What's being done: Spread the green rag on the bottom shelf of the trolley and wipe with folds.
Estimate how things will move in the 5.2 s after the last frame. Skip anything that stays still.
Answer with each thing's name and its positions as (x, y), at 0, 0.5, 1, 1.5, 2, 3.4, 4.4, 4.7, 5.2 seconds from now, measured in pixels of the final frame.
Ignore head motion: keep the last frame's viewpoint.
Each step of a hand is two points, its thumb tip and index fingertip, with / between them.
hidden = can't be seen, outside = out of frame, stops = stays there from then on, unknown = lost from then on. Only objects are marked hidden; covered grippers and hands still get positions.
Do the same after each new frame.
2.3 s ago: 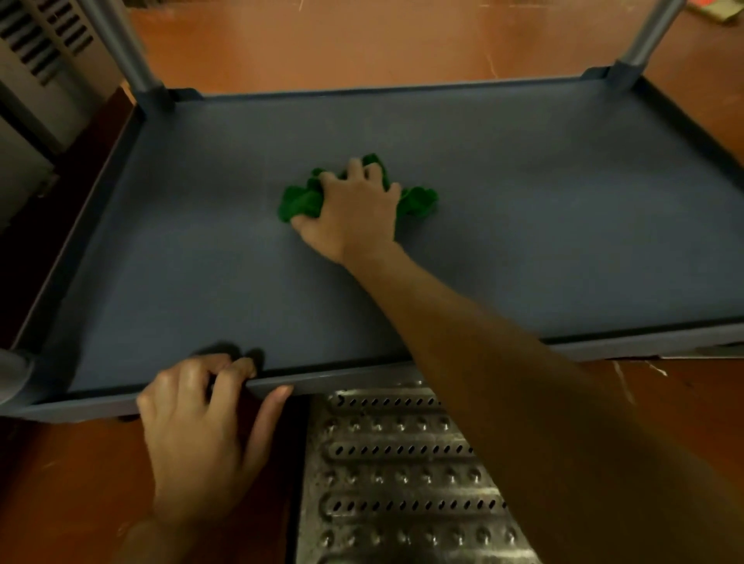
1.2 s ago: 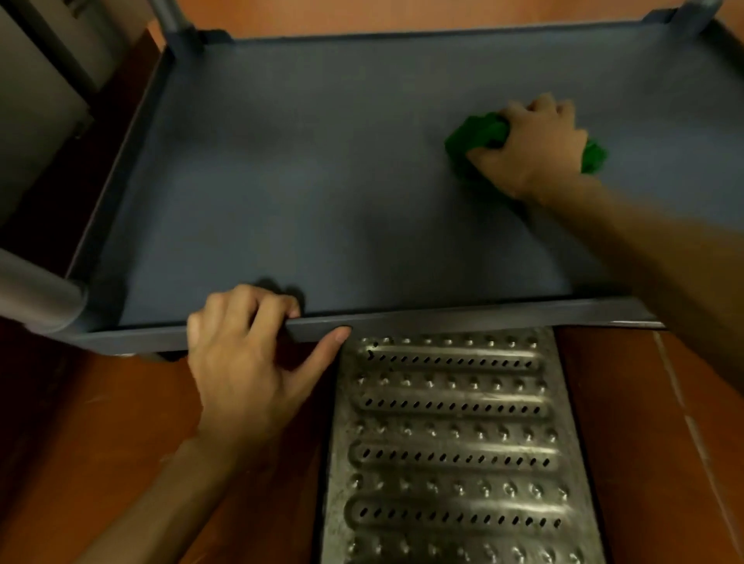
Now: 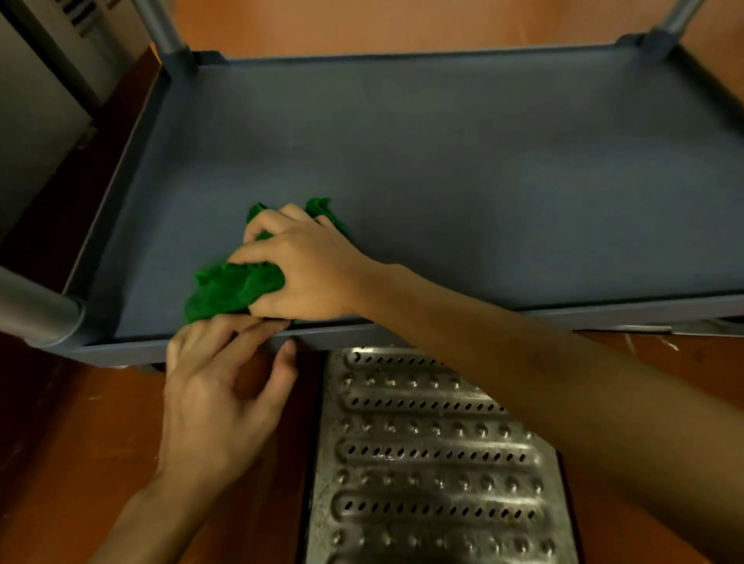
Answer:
green rag: (265, 265) (404, 262) (528, 227) (554, 167) (367, 137) (686, 224) outside (723, 158) (547, 159)
left hand: (289, 348)/(279, 325) (407, 337)/(397, 321) (486, 275)/(453, 304) (323, 285)/(322, 316) (379, 307)/(347, 315) (380, 342)/(331, 332) (556, 327)/(513, 324) stops
right hand: (248, 301)/(229, 258) (397, 300)/(384, 250) (517, 252)/(532, 186) (532, 161)/(570, 147) (343, 141)/(368, 120) (671, 240)/(705, 202) (734, 181)/outside (687, 157)/(731, 143) (519, 173)/(543, 135)

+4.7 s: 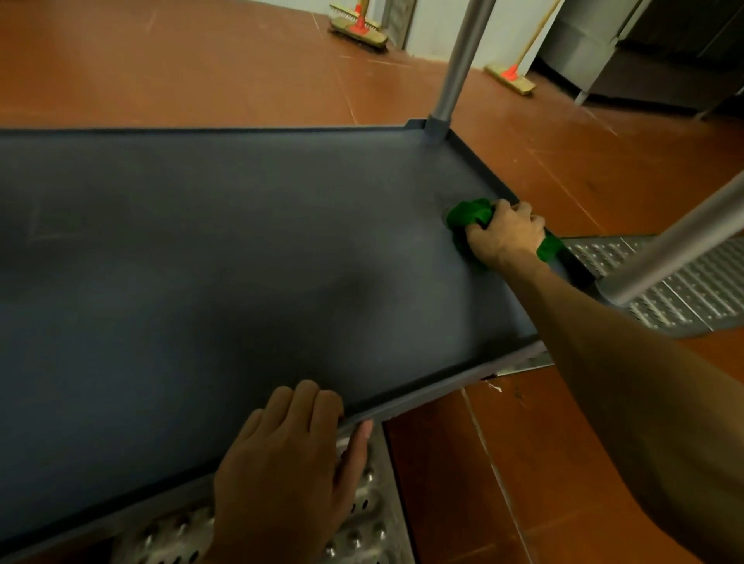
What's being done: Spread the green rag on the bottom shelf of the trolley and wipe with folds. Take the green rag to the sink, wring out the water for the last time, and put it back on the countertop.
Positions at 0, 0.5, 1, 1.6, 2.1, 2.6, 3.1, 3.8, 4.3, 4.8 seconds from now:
green rag: (494, 224) (356, 233) (319, 328) hidden hidden hidden hidden hidden hidden hidden
left hand: (365, 423)/(331, 431) (362, 425)/(330, 427) (318, 435)/(324, 425) unknown
right hand: (469, 225)/(498, 212) (331, 249)/(351, 210) (303, 367)/(302, 302) unknown

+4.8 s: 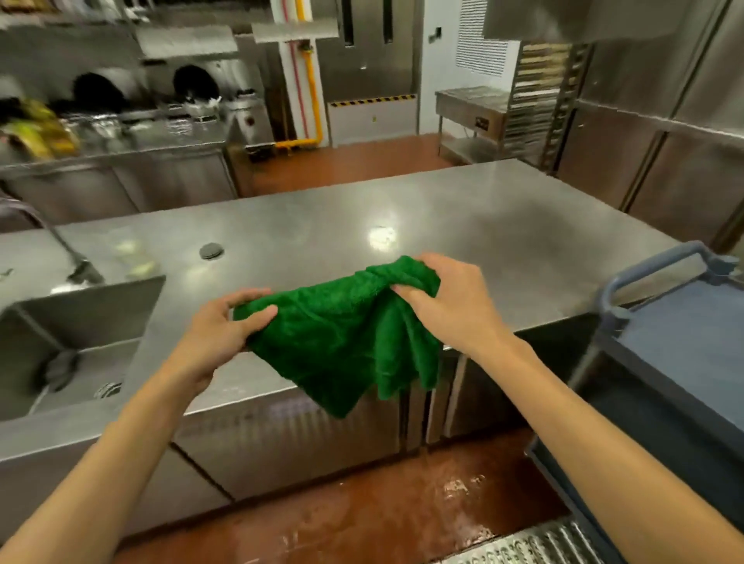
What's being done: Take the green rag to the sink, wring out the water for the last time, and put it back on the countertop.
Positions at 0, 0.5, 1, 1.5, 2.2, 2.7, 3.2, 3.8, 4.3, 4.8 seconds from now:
green rag: (346, 331) (138, 318) (66, 277) (17, 262) outside outside outside outside outside outside
left hand: (275, 311)/(278, 297) (38, 312)/(42, 330) outside (12, 257)/(26, 263) outside outside outside outside outside outside
right hand: (393, 284)/(396, 271) (163, 259)/(167, 250) (94, 229)/(125, 236) outside (3, 252)/outside (0, 280)/outside outside/(3, 291) outside outside outside

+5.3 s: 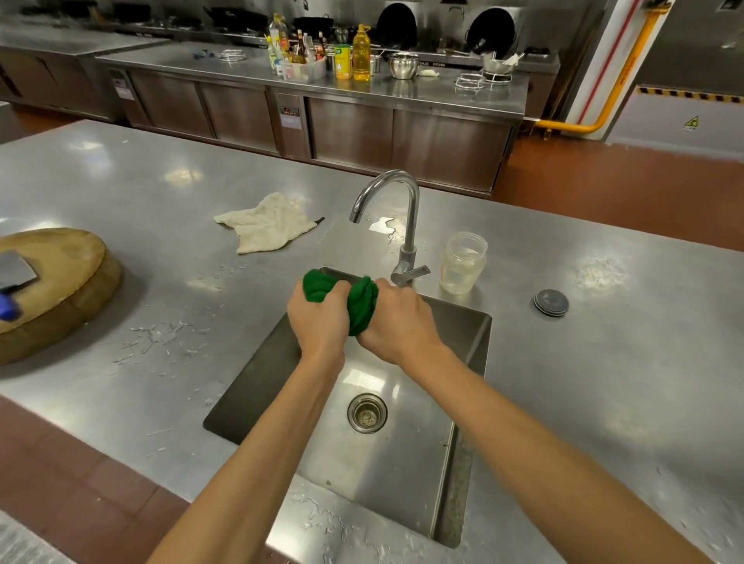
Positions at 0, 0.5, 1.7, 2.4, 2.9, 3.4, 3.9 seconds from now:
green rag: (346, 300) (347, 294) (374, 288) (411, 354) (355, 397) (195, 400) (75, 379)
left hand: (345, 287)/(337, 286) (350, 276)/(352, 259) (376, 247)/(377, 237) (361, 306)/(371, 313) (334, 301)/(346, 310) (139, 317)/(159, 316) outside/(5, 313)
right hand: (354, 318)/(371, 300) (344, 344)/(351, 328) (357, 292)/(355, 294) (442, 332)/(427, 334) (401, 337)/(388, 324) (206, 389)/(222, 364) (77, 331)/(144, 310)

